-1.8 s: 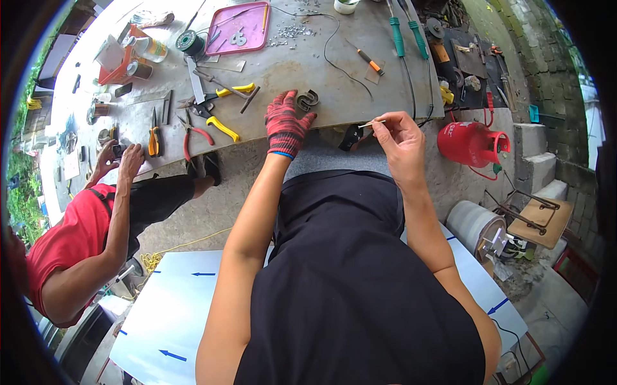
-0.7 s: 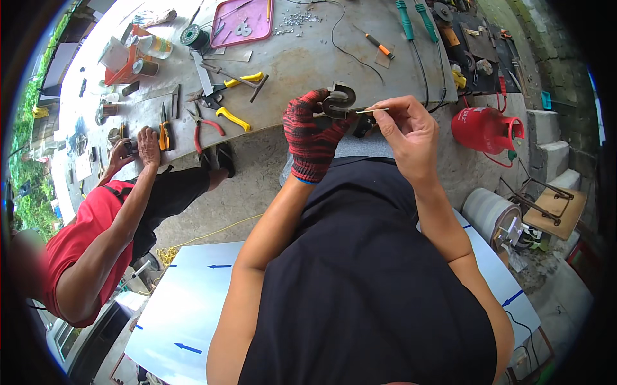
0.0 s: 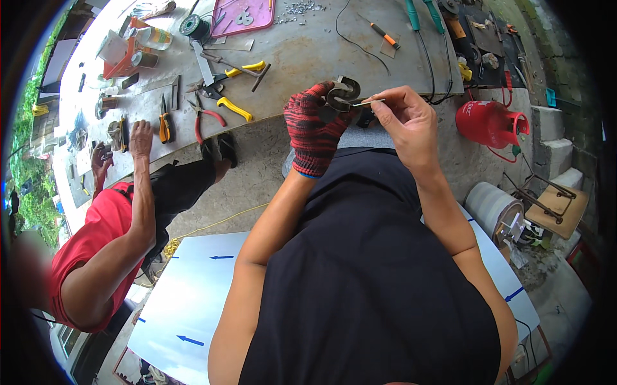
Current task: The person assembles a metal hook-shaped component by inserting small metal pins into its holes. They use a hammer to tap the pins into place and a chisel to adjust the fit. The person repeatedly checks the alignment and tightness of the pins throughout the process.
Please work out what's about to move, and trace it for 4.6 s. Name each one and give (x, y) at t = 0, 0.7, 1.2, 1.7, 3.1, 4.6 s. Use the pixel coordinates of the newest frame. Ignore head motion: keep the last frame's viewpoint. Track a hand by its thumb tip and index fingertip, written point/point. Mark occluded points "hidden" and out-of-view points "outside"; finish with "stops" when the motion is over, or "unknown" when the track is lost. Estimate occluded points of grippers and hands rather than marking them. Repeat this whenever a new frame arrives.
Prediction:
S-shaped metal hook piece: (342, 93) (339, 87) (338, 88) (334, 89) (348, 87) (331, 74)
thin metal pin: (364, 103) (341, 98) (337, 102) (333, 101) (346, 99) (332, 86)
left hand: (353, 111)/(332, 84) (342, 105)/(324, 80) (340, 102)/(321, 81) (339, 107)/(319, 80) (352, 114)/(335, 75) (315, 87)/(313, 82)
right hand: (373, 103)/(374, 100) (352, 107)/(352, 99) (349, 112)/(349, 105) (346, 109)/(346, 103) (358, 115)/(354, 103) (335, 91)/(336, 86)

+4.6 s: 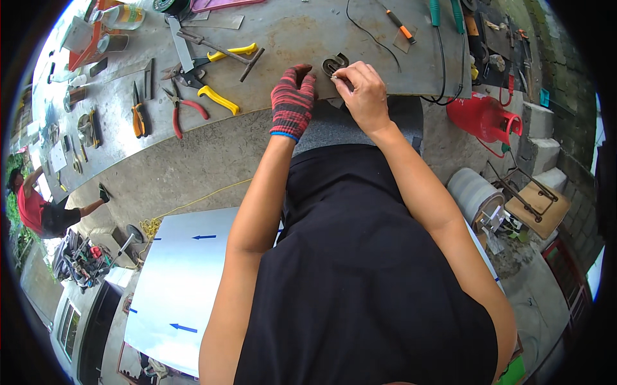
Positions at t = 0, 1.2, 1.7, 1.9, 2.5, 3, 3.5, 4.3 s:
thin metal pin: (334, 76) (347, 80) (345, 86) (347, 80) outside outside outside (336, 73)
left hand: (313, 74)/(310, 67) (337, 89)/(334, 82) (333, 94)/(335, 88) (329, 91)/(328, 83) (309, 68)/(306, 55) (310, 71)/(306, 58) (310, 69)/(307, 56) (307, 66)/(306, 54)
right hand: (336, 81)/(339, 76) (352, 79)/(350, 79) (354, 85)/(351, 81) (361, 77)/(359, 74) outside outside outside (346, 77)/(345, 72)

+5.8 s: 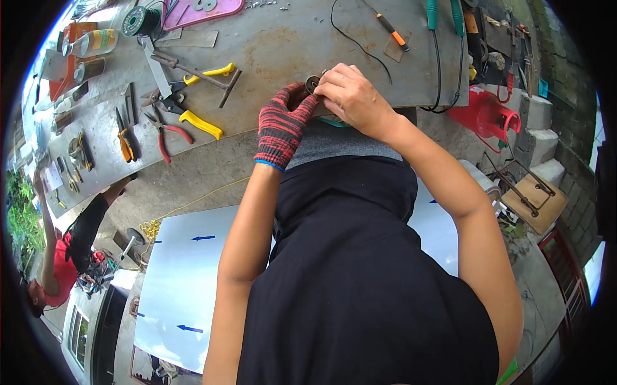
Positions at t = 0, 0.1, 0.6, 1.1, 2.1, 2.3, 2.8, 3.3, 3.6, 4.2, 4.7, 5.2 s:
right hand: (325, 102)/(320, 93) (324, 100)/(319, 92) (333, 95)/(331, 84) (340, 101)/(338, 88) (353, 65)/(355, 53) (348, 41)/(349, 33) outside outside (283, 3)/(281, 1) (298, 3)/outside (334, 88)/(333, 83) (322, 96)/(320, 90)

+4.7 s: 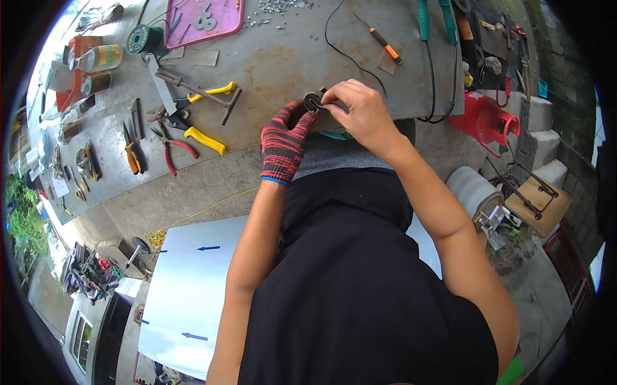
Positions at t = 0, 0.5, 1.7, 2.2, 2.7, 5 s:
flat silvery applicator strip: hidden hidden hidden outside outside (310, 112)
right hand: (330, 105)/(329, 100) (320, 112)/(317, 107) (390, 2)/outside outside outside (336, 129)/(322, 116)

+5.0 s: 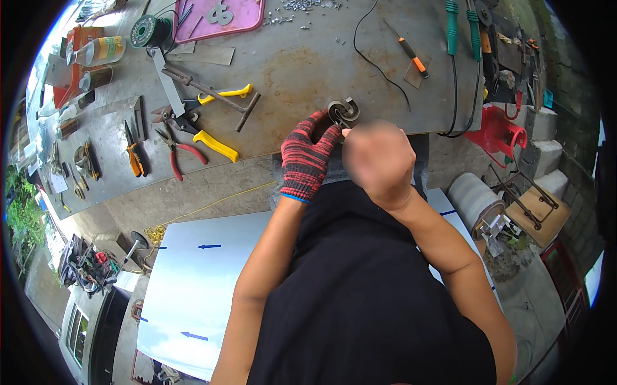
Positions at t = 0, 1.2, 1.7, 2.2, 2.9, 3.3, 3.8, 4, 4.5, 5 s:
flat silvery applicator strip: (343, 129) (348, 125) (347, 125) (354, 120) (489, 56) hidden hidden hidden hidden hidden
right hand: (360, 143)/(350, 130) (370, 137)/(361, 124) (372, 138)/(361, 125) (377, 136)/(371, 122) (466, 46)/(469, 36) outside outside (430, 5)/(432, 3) (344, 131)/(344, 123) (347, 130)/(343, 122)

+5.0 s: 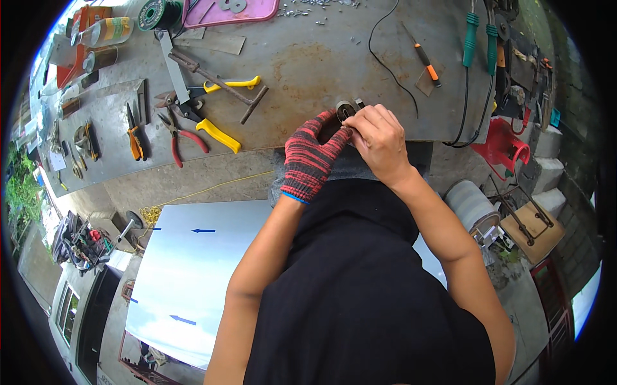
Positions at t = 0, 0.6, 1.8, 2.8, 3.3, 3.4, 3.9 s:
S-shaped metal hook piece: (348, 110) (351, 110) (340, 109) (329, 111) (316, 119) (312, 121) (314, 124)
thin metal pin: hidden hidden hidden (322, 124) (308, 133) stops
left hand: (346, 131)/(332, 114) (343, 131)/(332, 114) (336, 129)/(328, 113) (318, 128)/(310, 112) (307, 135)/(298, 121) (304, 138)/(294, 124) (307, 139)/(296, 127)
right hand: (353, 130)/(351, 123) (356, 130)/(353, 122) (348, 129)/(349, 126) (530, 94)/(532, 92) (529, 89)/(535, 91) (529, 87)/(535, 89) (530, 82)/(532, 85)

